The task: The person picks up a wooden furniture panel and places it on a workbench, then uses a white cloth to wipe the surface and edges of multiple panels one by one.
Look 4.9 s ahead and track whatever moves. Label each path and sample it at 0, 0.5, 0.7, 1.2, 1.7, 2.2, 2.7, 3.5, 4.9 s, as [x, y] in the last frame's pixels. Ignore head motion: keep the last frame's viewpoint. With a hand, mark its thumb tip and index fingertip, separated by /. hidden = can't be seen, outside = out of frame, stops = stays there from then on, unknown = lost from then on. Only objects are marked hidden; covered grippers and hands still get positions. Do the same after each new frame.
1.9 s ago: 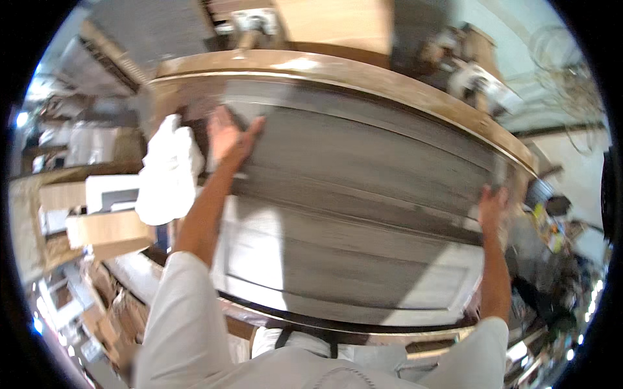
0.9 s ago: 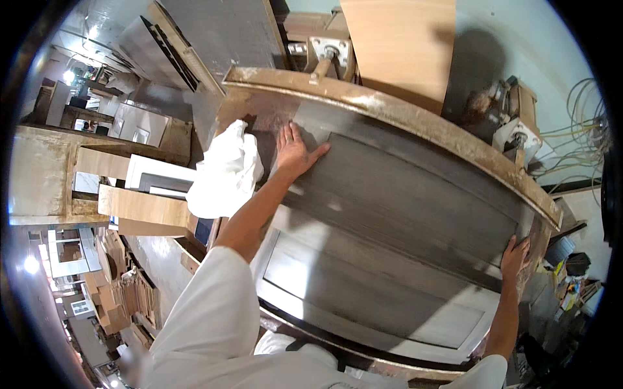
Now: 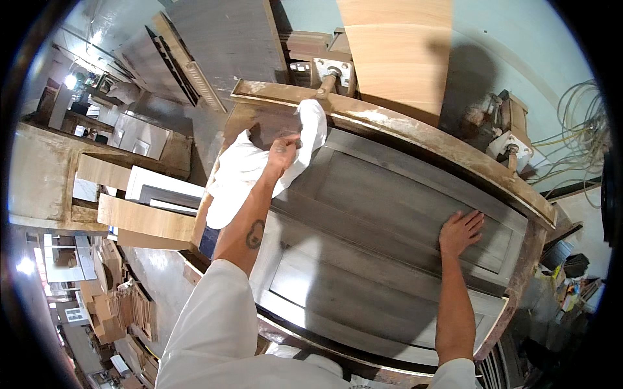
white cloth: [248, 175] [257, 175] [254, 176] [254, 163] [263, 173] [302, 177] [441, 311] [467, 311] [475, 313]
left hand: [301, 145]/[302, 138] [343, 150]/[302, 134] [338, 149]/[301, 130] [324, 145]/[304, 124] [304, 140]/[307, 127] [313, 171]/[311, 160] [442, 353]/[455, 337] [400, 299]/[412, 280] [380, 322]/[379, 299]

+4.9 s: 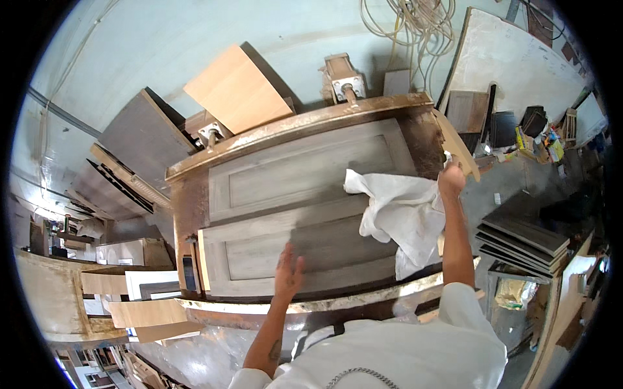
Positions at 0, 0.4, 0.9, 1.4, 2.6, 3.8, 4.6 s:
white cloth: [401, 212] [404, 207] [276, 231] [199, 215] [189, 215] stops
grey wooden door panel: [307, 167] [307, 167] [307, 167] [307, 167] [303, 246] [328, 240] [326, 287]
left hand: [304, 259]/[292, 243] [315, 279]/[302, 261] [258, 250]/[243, 225] [215, 211]/[204, 202] [186, 282]/[188, 270] [204, 266]/[206, 260] [209, 232]/[208, 224]
right hand: [446, 165]/[452, 162] [420, 223]/[428, 209] [320, 242]/[324, 230] [417, 184]/[423, 180] [473, 232]/[460, 212] [431, 233]/[439, 227] [463, 308]/[445, 299]

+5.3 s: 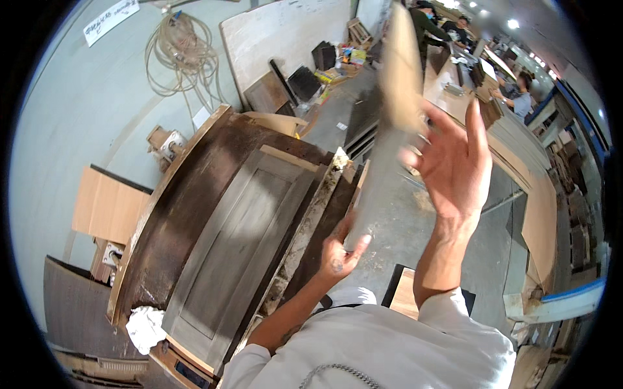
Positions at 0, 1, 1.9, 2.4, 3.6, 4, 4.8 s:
grey wooden door panel: [385, 160] [214, 230] [212, 237] [223, 237] [223, 235] [212, 240] [223, 234]
left hand: [368, 242]/[353, 217] [193, 268]/[205, 261] [153, 296]/[152, 303] [162, 286]/[147, 293] [157, 282]/[145, 298] stops
right hand: [482, 107]/[416, 100] [298, 118]/[313, 122] [249, 150]/[251, 129] [238, 156]/[252, 140] [237, 154]/[247, 139] [243, 148]/[252, 133] [238, 152]/[248, 135]

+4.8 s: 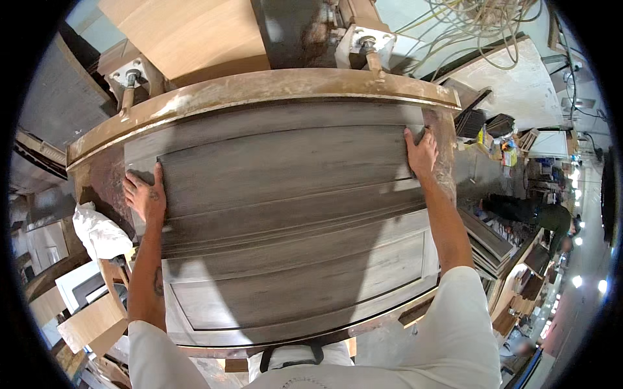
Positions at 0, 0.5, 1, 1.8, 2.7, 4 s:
white cloth: [99, 233] [99, 233] [91, 232] [92, 188] [99, 180] [122, 168]
grey wooden door panel: [287, 170] [279, 168] [271, 166] stops
left hand: [159, 168]/[126, 173] [166, 167]/[130, 173] [117, 226]/[113, 233] [144, 165]/[133, 161] [137, 181]/[125, 162] [167, 182]/[162, 163]

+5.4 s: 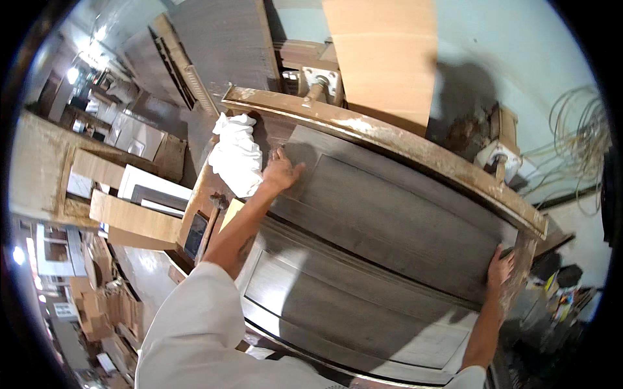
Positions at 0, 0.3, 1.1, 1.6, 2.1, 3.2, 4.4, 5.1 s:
white cloth: [237, 156] [237, 156] [237, 156] [237, 156] [237, 156] [237, 156] [237, 156] [327, 385]
grey wooden door panel: [394, 214] [402, 199] [375, 287] [307, 306] [303, 361] [299, 387] [343, 305] [342, 357]
left hand: [295, 173]/[278, 163] [290, 162]/[270, 149] unknown
right hand: [499, 245]/[514, 249] [510, 240]/[522, 241] [565, 342]/[566, 329] [539, 361]/[542, 347] unknown

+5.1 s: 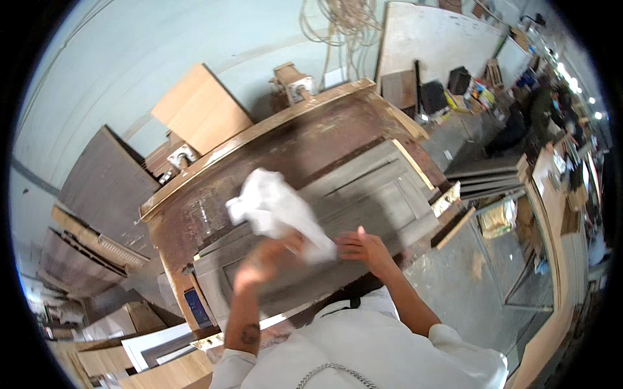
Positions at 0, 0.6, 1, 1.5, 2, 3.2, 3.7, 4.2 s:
white cloth: [275, 212] [428, 193] [415, 179] [419, 178] [418, 181] [176, 317] [194, 314] [193, 316]
grey wooden door panel: [326, 238] [326, 238] [326, 238] [326, 238] [326, 238] [307, 248] [306, 247] [305, 254]
left hand: [289, 261]/[297, 255] [294, 271]/[289, 266] [280, 275]/[270, 265] [280, 276]/[269, 266] [280, 275]/[270, 266] [187, 302]/[177, 299] [218, 276]/[207, 281] [207, 262]/[203, 271]
right hand: [363, 228]/[347, 234] [421, 181]/[431, 180] [393, 183]/[416, 178] [407, 174]/[419, 175] [401, 179]/[420, 180] [400, 199]/[407, 187] [409, 183]/[424, 170] [407, 183]/[415, 164]

